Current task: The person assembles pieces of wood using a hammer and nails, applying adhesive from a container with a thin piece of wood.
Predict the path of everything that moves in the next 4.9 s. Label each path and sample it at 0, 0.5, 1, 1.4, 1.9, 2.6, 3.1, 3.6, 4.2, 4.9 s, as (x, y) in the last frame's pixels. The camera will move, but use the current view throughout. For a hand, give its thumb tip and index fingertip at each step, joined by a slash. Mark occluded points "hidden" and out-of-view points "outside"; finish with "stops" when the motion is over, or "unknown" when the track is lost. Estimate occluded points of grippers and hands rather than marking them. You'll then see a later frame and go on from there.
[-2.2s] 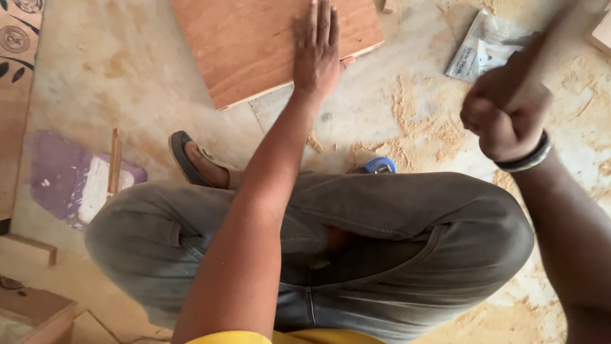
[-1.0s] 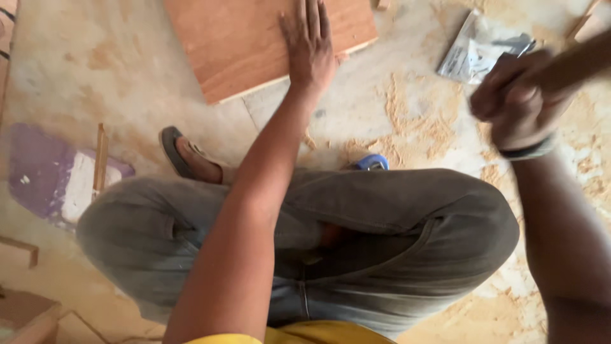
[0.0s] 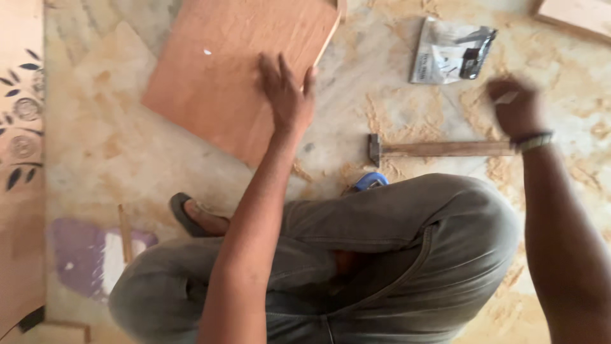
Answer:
wooden-handled hammer: (434, 150) (434, 150) (434, 150) (434, 150) (434, 150) (466, 149) (478, 132) (454, 127) (369, 93) (357, 96)
reddish square plywood panel: (246, 62) (249, 55) (277, 37) (247, 78) stops
plastic packet of wire nails: (453, 53) (443, 52) (464, 41) (474, 60) stops
small steel nail: hidden hidden hidden hidden (426, 140) hidden hidden (297, 90) (285, 92) (287, 93)
left hand: (317, 70)/(275, 48) (314, 114)/(266, 81) (321, 81)/(300, 60) (349, 111)/(343, 94) (408, 134)/(408, 128) (397, 168)/(393, 154) (414, 166)/(409, 169) (306, 85)/(304, 77) (300, 88)/(297, 87) (300, 92)/(298, 89)
right hand: (497, 94)/(487, 88) (458, 61)/(460, 57) (475, 60)/(476, 53) (471, 68)/(463, 66) (416, 131)/(422, 128) (431, 161)/(435, 146) (446, 127)/(459, 119) (478, 147)/(486, 138) (402, 132)/(405, 113) (399, 128)/(402, 114)

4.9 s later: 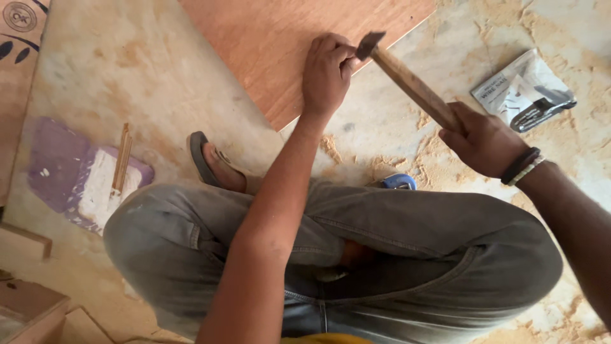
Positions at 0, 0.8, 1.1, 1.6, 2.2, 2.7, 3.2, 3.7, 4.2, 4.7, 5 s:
wooden-handled hammer: (412, 86) (423, 69) (591, 72) (417, 72) (495, 16) outside (489, 18) (486, 167) (446, 169) stops
reddish square plywood panel: (296, 33) (296, 33) (296, 33) (296, 33) (296, 33) (296, 33) (296, 33) outside outside (325, 6) (325, 1)
small steel nail: (357, 55) (360, 38) (360, 38) (360, 38) (360, 38) (360, 38) hidden hidden hidden hidden hidden
left hand: (353, 60)/(353, 55) (360, 67)/(322, 7) (357, 65)/(317, 5) (359, 62)/(317, 6) (357, 55)/outside (360, 56)/(316, 2) (360, 51)/outside outside (241, 57)/(217, 21) (281, 80)/outside (267, 88)/(241, 2)
right hand: (445, 134)/(452, 121) (447, 123)/(457, 110) (528, 109)/(524, 86) (444, 113)/(452, 109) (490, 74)/(488, 86) (520, 64)/(505, 69) (480, 97)/(483, 95) (522, 184)/(535, 162) (431, 89)/(447, 73) (416, 66)/(445, 6) (414, 49)/(432, 11)

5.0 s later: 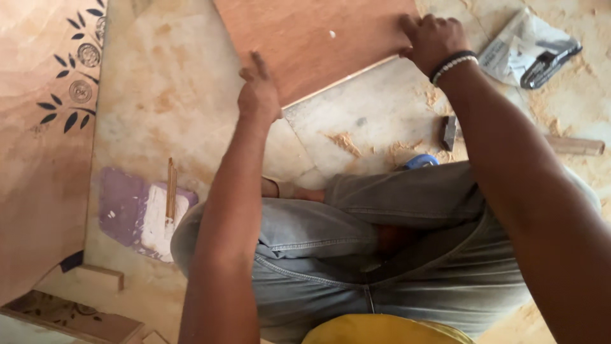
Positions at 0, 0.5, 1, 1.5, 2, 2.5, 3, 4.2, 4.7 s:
wooden-handled hammer: (552, 144) (552, 144) (552, 144) (552, 144) (552, 144) (552, 144) (552, 144) (500, 155) (455, 89)
reddish square plywood panel: (317, 33) (326, 18) (313, 22) (309, 36) stops
plastic packet of wire nails: (530, 51) (530, 51) (515, 51) (496, 50) (488, 64) (484, 83) (500, 77) stops
small steel nail: hidden hidden hidden hidden hidden hidden (373, 73) (384, 59) (387, 60)
left hand: (281, 116)/(250, 51) (299, 118)/(265, 59) (324, 98)/(300, 55) (314, 95)/(292, 53) (313, 88)/(289, 49) (333, 86)/(303, 52) (369, 78)/(367, 72) (382, 62)/(381, 59) (385, 57)/(385, 55)
right hand: (401, 55)/(408, 21) (432, 27)/(438, 18) (533, 66)/(531, 65) (489, 59)/(498, 46) (480, 77)/(487, 72) (448, 59)/(451, 60) (378, 73)/(379, 79) (492, 164)/(499, 145) (472, 133)/(475, 126)

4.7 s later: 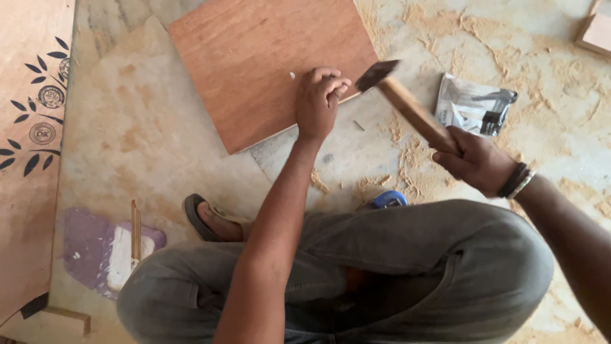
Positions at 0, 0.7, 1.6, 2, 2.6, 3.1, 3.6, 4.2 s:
wooden-handled hammer: (418, 115) (406, 100) (395, 110) (390, 106) (463, 38) (554, 68) (394, 99) (421, 61)
small steel nail: (347, 87) (346, 88) (337, 86) stops
left hand: (345, 84)/(345, 82) (346, 87)/(343, 86) (344, 106)/(316, 59) (342, 104)/(314, 59) (340, 103)/(314, 60) stops
right hand: (437, 161)/(441, 151) (433, 146)/(436, 117) (433, 140)/(438, 133) (419, 140)/(421, 138) (463, 109)/(459, 103) (451, 101)/(454, 100) (422, 127)/(433, 120) (432, 106)/(445, 108)

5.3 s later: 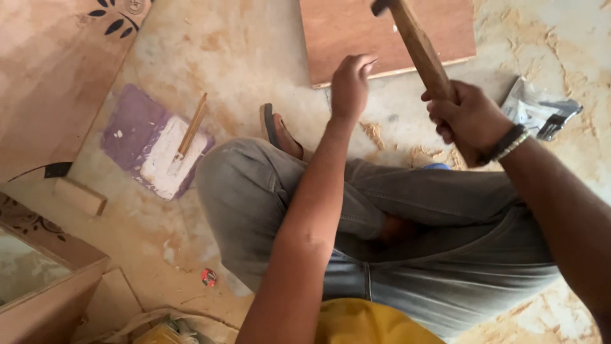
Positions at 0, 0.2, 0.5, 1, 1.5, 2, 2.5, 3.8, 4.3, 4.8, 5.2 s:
wooden-handled hammer: (430, 69) (413, 90) (395, 103) (371, 100) (371, 111) (395, 99) (389, 92) (365, 115) (373, 104) (383, 99) (381, 111)
small steel nail: (374, 61) (346, 61) (339, 67) (340, 69) (342, 73) (342, 65) (342, 65) hidden hidden hidden hidden
left hand: (369, 66)/(373, 57) (344, 67)/(344, 62) (340, 68)/(339, 65) (342, 71)/(340, 71) (340, 70)/(340, 67) (316, 56)/(307, 62) (329, 48)/(319, 64) stops
right hand: (430, 106)/(426, 105) (418, 126)/(407, 116) (402, 139)/(397, 128) (374, 148)/(380, 118) (380, 148)/(381, 140) (394, 140)/(393, 132) (391, 136)/(389, 125) (363, 150)/(365, 145) (375, 144)/(377, 144) (384, 138)/(385, 136) (383, 143)/(384, 148)

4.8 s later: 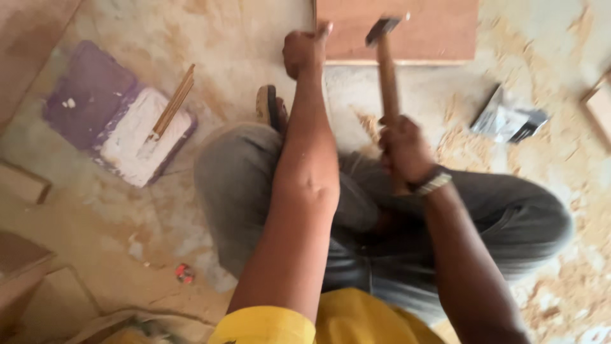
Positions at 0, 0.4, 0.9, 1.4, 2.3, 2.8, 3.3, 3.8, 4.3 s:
wooden-handled hammer: (389, 91) (379, 101) (566, 71) (455, 172) (460, 159) (460, 159) (439, 160) (473, 94) (437, 90)
reddish square plywood panel: (396, 26) (396, 26) (402, 13) outside outside outside stops
plastic packet of wire nails: (508, 116) (508, 116) (508, 116) (508, 116) (496, 120) (552, 107) stops
small steel nail: hidden hidden hidden hidden hidden (466, 112) (412, 59) (398, 46) (393, 51)
left hand: (331, 19)/(313, 32) (331, 19)/(315, 35) (335, 27)/(306, 21) (369, 64)/(377, 23) (391, 58)/(383, 17) (474, 119)/(472, 108) (415, 58)/(417, 53) (397, 47)/(398, 44) (394, 51)/(392, 48)
right hand: (383, 131)/(380, 129) (374, 134)/(373, 139) (537, 118)/(547, 102) (473, 191)/(473, 179) (488, 135)/(489, 129) (473, 117)/(473, 109) (446, 181)/(454, 159) (471, 141)/(470, 132) (449, 127)/(451, 110)

